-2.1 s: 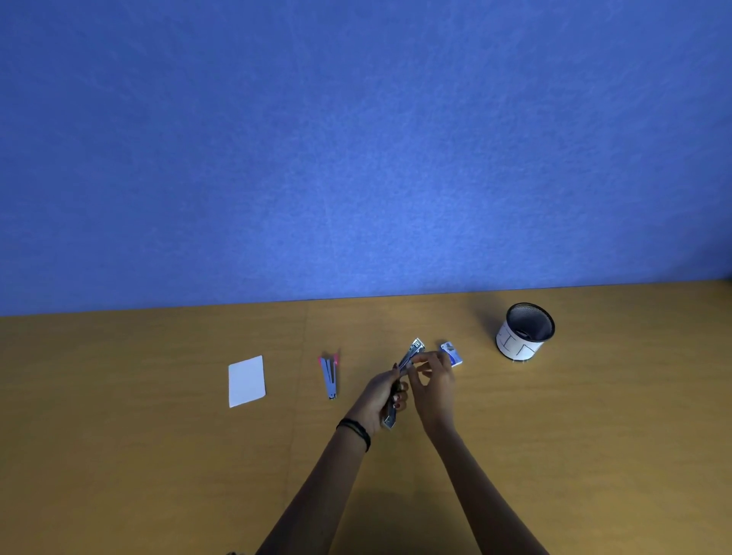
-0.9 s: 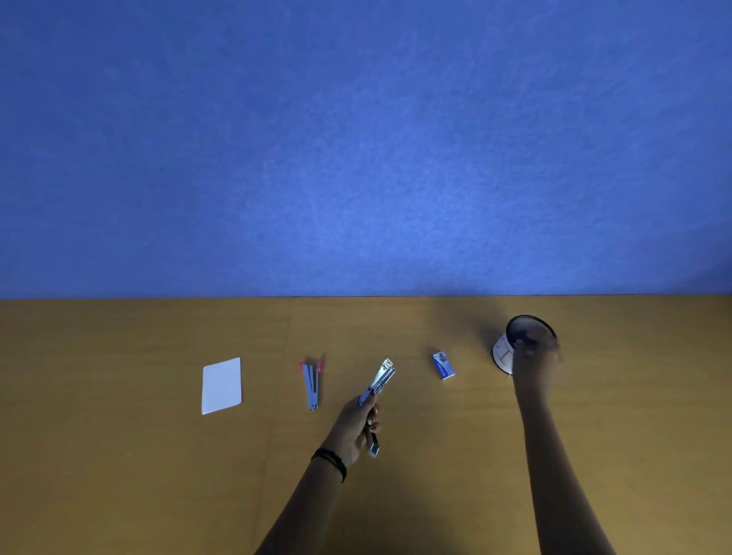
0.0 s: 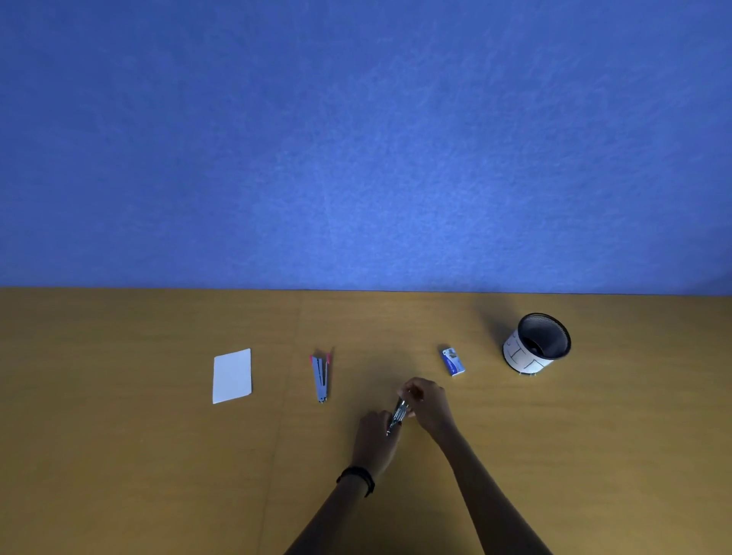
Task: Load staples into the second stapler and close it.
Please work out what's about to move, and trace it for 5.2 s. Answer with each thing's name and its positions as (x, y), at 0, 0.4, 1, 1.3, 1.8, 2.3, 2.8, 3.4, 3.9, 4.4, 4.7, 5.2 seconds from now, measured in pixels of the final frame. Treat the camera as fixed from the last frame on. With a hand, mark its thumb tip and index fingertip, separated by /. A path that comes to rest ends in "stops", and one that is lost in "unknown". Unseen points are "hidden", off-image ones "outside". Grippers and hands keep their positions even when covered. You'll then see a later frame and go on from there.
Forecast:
silver and white stapler: (396, 421) (401, 438) stops
small blue staple box: (453, 362) (453, 362) (450, 356) (452, 365) (414, 379) (390, 351) (384, 349) (383, 347) (383, 355) (382, 361) (377, 375) (366, 389)
short strip of staples: hidden hidden hidden hidden hidden hidden hidden hidden hidden (414, 355) (437, 396) hidden
left hand: (398, 417)/(396, 426) (401, 419)/(398, 406) (402, 414)/(396, 400) (396, 398)/(395, 388) (414, 375)/(402, 355) (380, 352)/(376, 344) (376, 348)/(369, 343) (376, 347)/(370, 341) (375, 355)/(371, 347) (373, 361)/(369, 354) (368, 376)/(362, 371) (358, 390)/(353, 382)
right hand: (403, 394)/(404, 396) (396, 393)/(404, 389) (453, 382)/(435, 348) (456, 383)/(441, 361) (408, 396)/(404, 349) (403, 371)/(403, 344) (410, 364)/(407, 363) (409, 362)/(404, 360) (405, 365)/(403, 364) (421, 360)/(416, 358) (439, 398)/(437, 400) (433, 444)/(426, 442)

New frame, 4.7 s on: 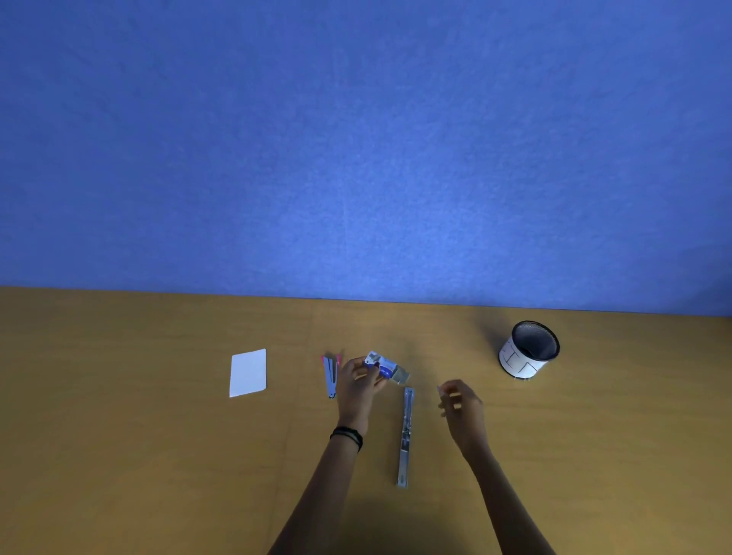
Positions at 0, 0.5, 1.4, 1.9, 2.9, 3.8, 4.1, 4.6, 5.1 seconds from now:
small blue staple box: (385, 366) (376, 377) (365, 371) (367, 372) (368, 375) (388, 369) (387, 368) (388, 370) (438, 373)
left hand: (378, 367)/(372, 364) (369, 377)/(365, 372) (358, 369)/(356, 366) (359, 372)/(357, 368) (361, 373)/(359, 368) (381, 367)/(375, 358) (382, 367)/(376, 356) (387, 373)/(382, 361) (392, 389)/(388, 379)
right hand: (441, 392)/(439, 392) (435, 438)/(429, 436) (415, 412)/(411, 410) (413, 414)/(411, 416) (412, 416)/(412, 423) (404, 382)/(403, 367) (405, 382)/(402, 368) (397, 384)/(392, 373) (440, 384)/(442, 374)

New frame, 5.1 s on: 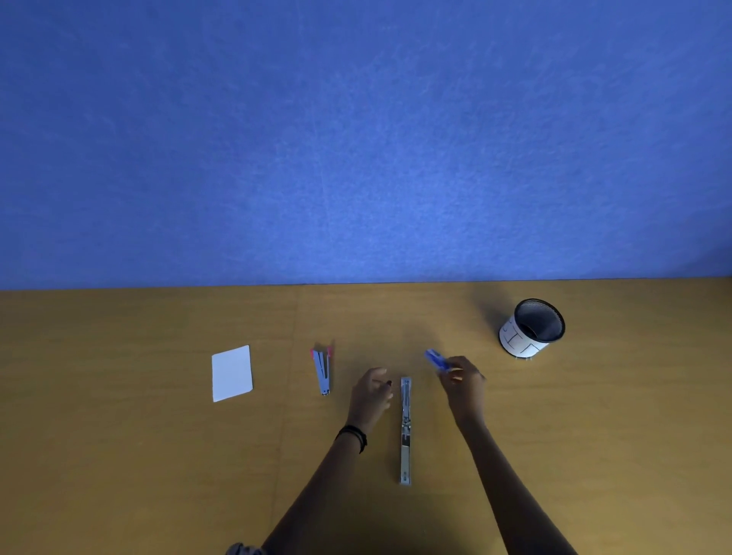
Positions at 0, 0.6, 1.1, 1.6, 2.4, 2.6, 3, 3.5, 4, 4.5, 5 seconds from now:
silver and white stapler: (406, 430) (406, 430) (407, 433) (401, 425) (406, 430) (402, 424) (390, 409) (411, 433) (411, 454) (424, 455) (405, 412)
small blue staple box: (437, 360) (449, 350) stops
left hand: (389, 383)/(384, 371) (380, 409)/(382, 401) (396, 421)/(400, 430) (401, 406)/(417, 428) (404, 415)/(418, 428) (406, 413)/(414, 417) (390, 407)/(401, 412) (412, 437)/(422, 444) (401, 432)/(424, 449) (427, 439)/(443, 453) (283, 382)/(284, 384)
right hand: (440, 374)/(442, 363) (446, 361)/(449, 354) (405, 420)/(404, 417) (413, 401)/(409, 402) (419, 405)/(415, 409) (423, 401)/(413, 397) (403, 456)/(393, 438) (420, 433)/(415, 424) (419, 432)/(415, 447) (429, 406)/(409, 413) (406, 375)/(388, 391)

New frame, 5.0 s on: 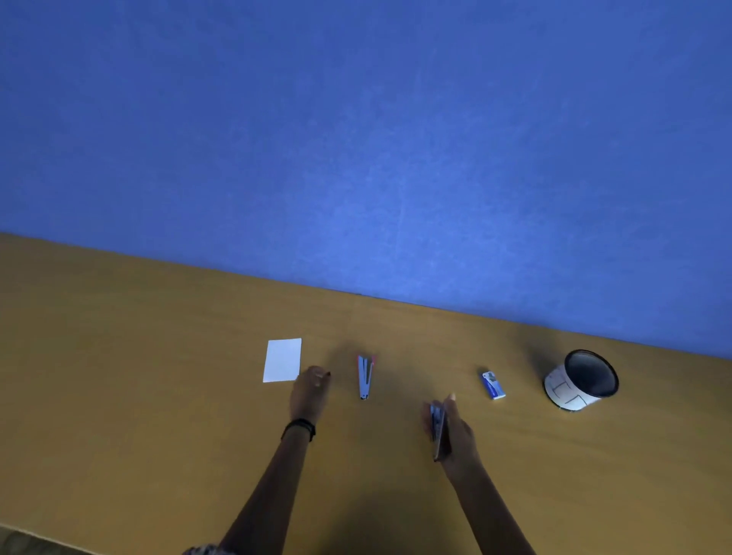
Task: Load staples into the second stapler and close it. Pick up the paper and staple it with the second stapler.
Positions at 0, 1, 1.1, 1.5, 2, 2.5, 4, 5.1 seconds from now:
silver and white stapler: (439, 431) (437, 419) (436, 421) (461, 455) (479, 489) (486, 503) (479, 490) (465, 450)
small white paper: (282, 359) (348, 366) (368, 374) (410, 410) (426, 417) (427, 417) (430, 406) (451, 408)
left hand: (330, 376)/(330, 379) (332, 369)/(336, 365) (356, 375)/(357, 365) (392, 411)/(412, 409) (405, 400)/(431, 409) (423, 420)/(429, 409) (415, 396)/(419, 393) (431, 397)/(451, 397)
right hand: (446, 394)/(426, 407) (434, 389)/(420, 396) (435, 388)/(419, 393) (456, 407)/(438, 411) (466, 431)/(448, 439) (475, 438)/(449, 444) (461, 438)/(452, 426) (450, 404)/(437, 414)

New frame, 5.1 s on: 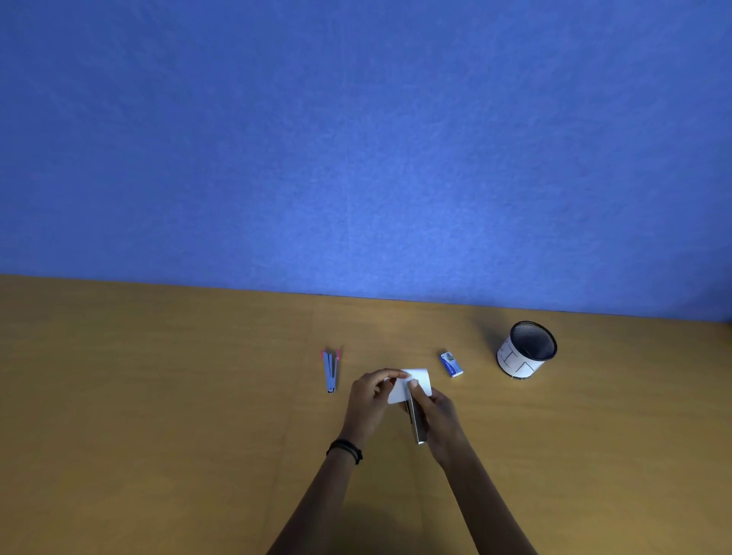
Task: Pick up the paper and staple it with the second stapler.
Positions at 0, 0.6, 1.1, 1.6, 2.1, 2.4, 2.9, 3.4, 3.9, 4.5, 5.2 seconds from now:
silver and white stapler: (416, 415) (411, 410) (400, 411) (401, 405) (385, 362) (382, 363) (390, 367) stops
small white paper: (409, 386) (406, 384) (392, 375) (362, 374) (345, 375) (344, 377) (355, 369) (385, 368) (401, 391) (396, 388) (415, 382)
left hand: (390, 378)/(408, 375) (387, 377)/(402, 374) (372, 371)/(388, 364) (348, 377)/(357, 368) (332, 378)/(342, 368) (332, 379)/(340, 369) (342, 373)/(350, 361) (377, 366)/(373, 356) (390, 386)/(389, 395) (396, 393)/(397, 382) (395, 380)/(399, 373)
right hand: (406, 381)/(396, 393) (400, 382)/(395, 387) (396, 385)/(388, 396) (395, 386)/(403, 387) (384, 351)/(399, 348) (375, 356)/(397, 341) (382, 347)/(390, 342) (399, 362)/(396, 353) (421, 385)/(416, 396) (399, 433)/(392, 406) (422, 387)/(418, 385)

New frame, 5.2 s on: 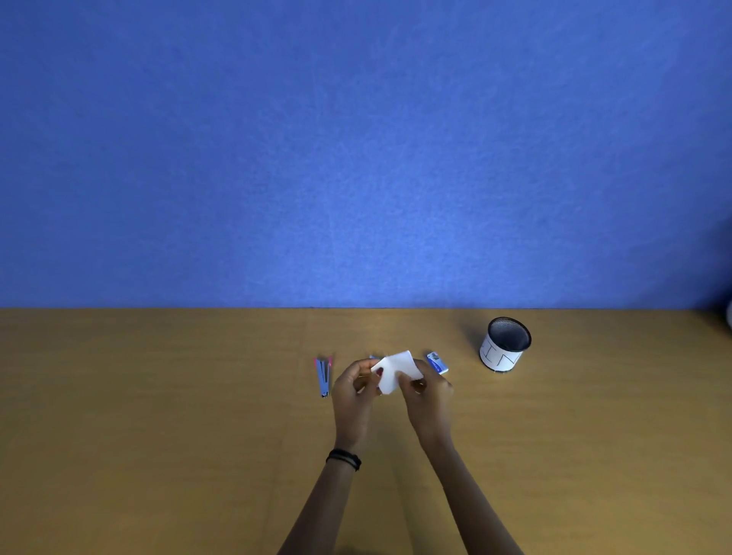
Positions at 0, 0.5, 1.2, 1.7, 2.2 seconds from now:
small white paper: (396, 371) (388, 376) (387, 369) (435, 372) hidden
left hand: (378, 371)/(381, 363) (382, 373)/(387, 374) (384, 365)/(381, 349) (380, 361)/(388, 346) (308, 397)/(304, 377)
right hand: (403, 375)/(397, 372) (393, 379)/(378, 359) (398, 381)/(387, 351) (426, 358)/(427, 380) (518, 314)/(511, 336)

